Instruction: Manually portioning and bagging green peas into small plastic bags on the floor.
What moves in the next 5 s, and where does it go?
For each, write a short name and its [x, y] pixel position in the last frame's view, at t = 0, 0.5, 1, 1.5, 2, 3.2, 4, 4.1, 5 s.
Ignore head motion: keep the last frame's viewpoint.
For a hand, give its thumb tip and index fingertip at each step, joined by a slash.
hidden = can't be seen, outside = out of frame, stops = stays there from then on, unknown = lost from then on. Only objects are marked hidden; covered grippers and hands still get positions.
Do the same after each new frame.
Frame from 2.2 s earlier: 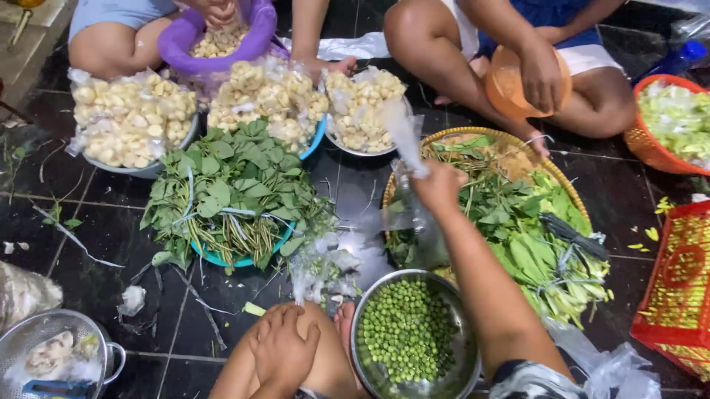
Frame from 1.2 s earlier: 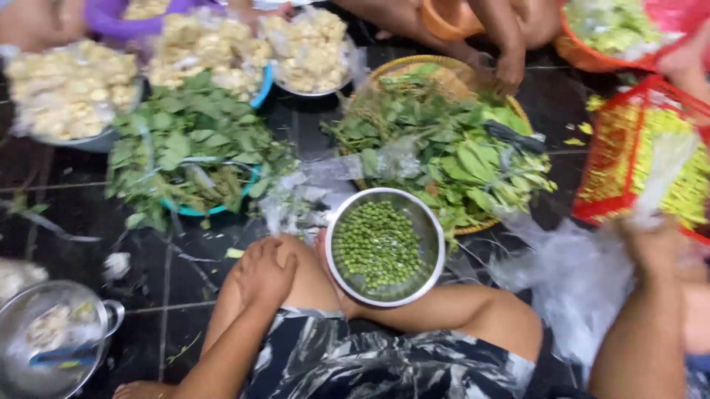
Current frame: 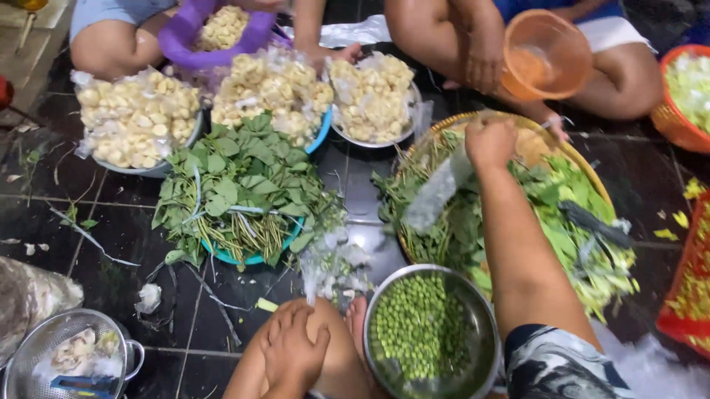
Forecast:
clear plastic bag: [436, 192] [430, 148] [535, 127] [669, 353] hidden hidden hidden hidden hidden
clear plastic bag: hidden hidden hidden hidden hidden [417, 177] [413, 144] [429, 152] [658, 359]
left hand: [325, 331]/[310, 310] [326, 331]/[309, 310] [323, 319]/[306, 300] [319, 319]/[303, 301] [368, 218]/[366, 206] [395, 145]/[388, 149] [396, 141]/[392, 136] [414, 147]/[412, 141] [648, 363]/[612, 307]
right hand: [476, 121]/[483, 125] [424, 135]/[428, 133] [580, 88]/[583, 74] [653, 349]/[697, 339] [543, 368]/[564, 358] [550, 384]/[566, 373] [537, 376]/[555, 369] [540, 378]/[556, 368] [552, 378]/[568, 369]

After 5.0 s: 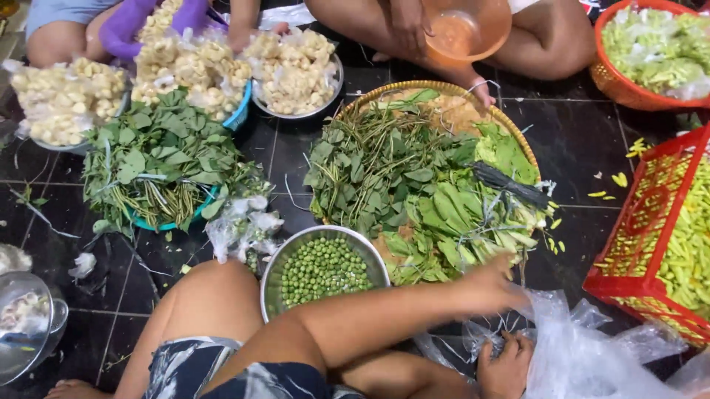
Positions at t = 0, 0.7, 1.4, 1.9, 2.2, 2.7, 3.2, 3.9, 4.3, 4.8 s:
bunch of dark green leafy stems: [372, 164] [384, 154] [368, 156] [380, 174] [377, 170] [371, 177] [358, 184] [367, 170] stops
left hand: [522, 305]/[508, 257] [395, 157]/[351, 129] [348, 138]/[333, 133] [353, 181]/[319, 166] [435, 162]/[447, 151] [388, 149]/[386, 143] [360, 163]/[367, 147] [365, 179]/[358, 152] [356, 155]/[355, 154] [317, 163]/[305, 128]
right hand: [488, 343]/[506, 334] [483, 347]/[503, 338] [478, 344]/[497, 334] [479, 344]/[495, 334] [475, 352]/[489, 339] [476, 356]/[490, 343] [479, 342]/[493, 330] stops

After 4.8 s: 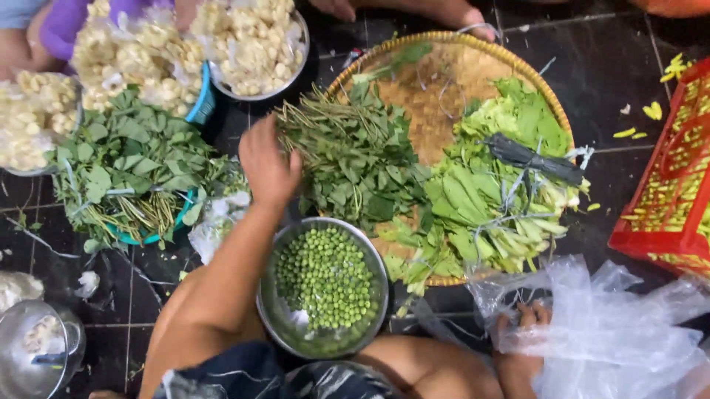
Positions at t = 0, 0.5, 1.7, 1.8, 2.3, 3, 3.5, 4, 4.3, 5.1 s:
small clear plastic bag for peas: hidden hidden hidden hidden hidden hidden hidden hidden outside [351, 310]
left hand: [296, 154]/[272, 117] [313, 181]/[317, 185] [207, 304]/[191, 285] [209, 306]/[196, 287] [206, 311]/[194, 291] [330, 391]/[341, 351] outside/[340, 352] [331, 390]/[345, 359] [335, 397]/[359, 373] [319, 358]/[324, 360]
right hand: [502, 317]/[520, 308] [502, 311]/[520, 300] [427, 280]/[442, 266] [405, 276]/[411, 256] [483, 296]/[470, 279] outside [347, 344]/[336, 336] outside outside [316, 390]/[315, 390]

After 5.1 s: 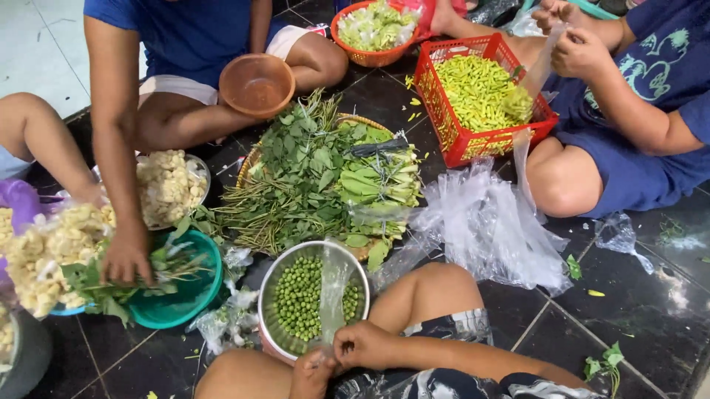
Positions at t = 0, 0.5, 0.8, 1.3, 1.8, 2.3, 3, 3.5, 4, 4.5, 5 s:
small clear plastic bag for peas: [333, 297] [342, 299] [342, 308] [337, 319] [312, 312] [292, 322] [317, 348] [313, 325] stops
left hand: [334, 360]/[339, 364] [325, 344]/[330, 338] [336, 350]/[339, 347] [326, 345]/[329, 340] [311, 340]/[310, 331] [318, 341]/[308, 328] [331, 346]/[306, 318] [329, 331]/[304, 302] [333, 323]/[311, 309] [338, 333]/[308, 302] [334, 331]/[296, 304]
right hand: [344, 363]/[343, 360] [349, 336]/[344, 334] [351, 333]/[347, 340] [343, 328]/[342, 334] [332, 322]/[325, 304] [331, 333]/[327, 328] [325, 337]/[316, 320] [323, 316]/[321, 303] [308, 332]/[296, 322] [306, 327]/[299, 331] [317, 317]/[308, 313]

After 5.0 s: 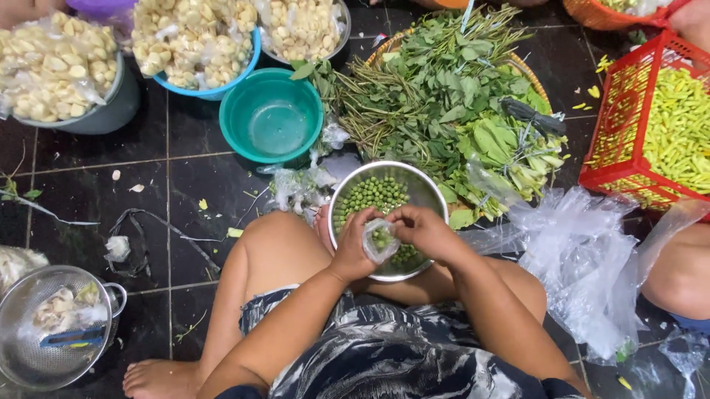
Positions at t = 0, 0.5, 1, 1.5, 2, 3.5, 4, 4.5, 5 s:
small clear plastic bag for peas: [379, 239] [383, 231] [382, 236] [378, 229] [409, 230] [399, 237] [413, 229] [353, 264] [356, 274]
left hand: [391, 252]/[373, 208] [388, 248]/[383, 219] [376, 240]/[377, 227] [378, 236]/[376, 213] [406, 246]/[401, 211] [376, 244]/[378, 235] [369, 239]/[373, 231] [317, 270]/[316, 262] [339, 276]/[351, 279]
right hand: [392, 233]/[384, 224] [400, 225]/[392, 206] [393, 236]/[388, 210] [386, 277]/[382, 220] [418, 241]/[410, 222] [419, 276]/[409, 215] [467, 223]/[476, 213] [383, 279]/[382, 278] [366, 255]/[363, 254]

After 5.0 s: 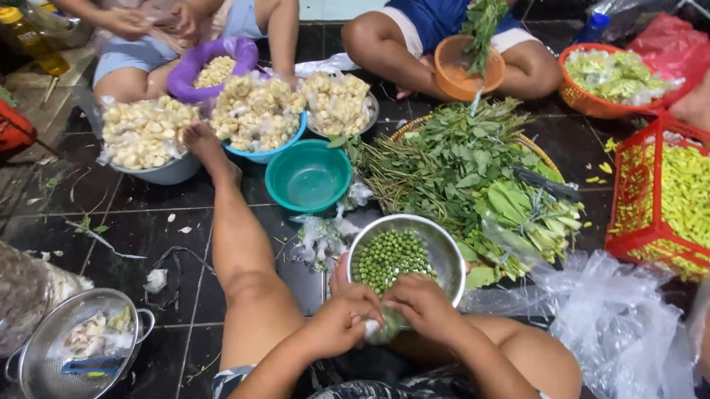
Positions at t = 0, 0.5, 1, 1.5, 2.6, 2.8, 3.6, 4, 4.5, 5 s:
small clear plastic bag for peas: [382, 325] [366, 282] [368, 279] [358, 302] [290, 273] stops
clear plastic bag: [510, 238] [510, 238] [510, 238] [510, 238] [473, 206] [390, 240] [381, 241] [352, 246] [344, 248] [363, 267]
left hand: [366, 322]/[378, 325] [349, 298]/[354, 287] [360, 296]/[362, 291] [359, 308]/[363, 309] [355, 272]/[345, 240] [368, 277]/[349, 230] [378, 290]/[356, 255] [386, 294]/[389, 289] [367, 289]/[366, 285] [348, 280]/[354, 281]
right hand: [392, 306]/[388, 305] [360, 309]/[370, 297] [368, 298]/[370, 292] [373, 297]/[365, 295] [443, 221]/[452, 209] [398, 275]/[393, 252] [383, 279]/[379, 276] [407, 270]/[399, 264] [390, 274]/[387, 271] [377, 284]/[372, 286]

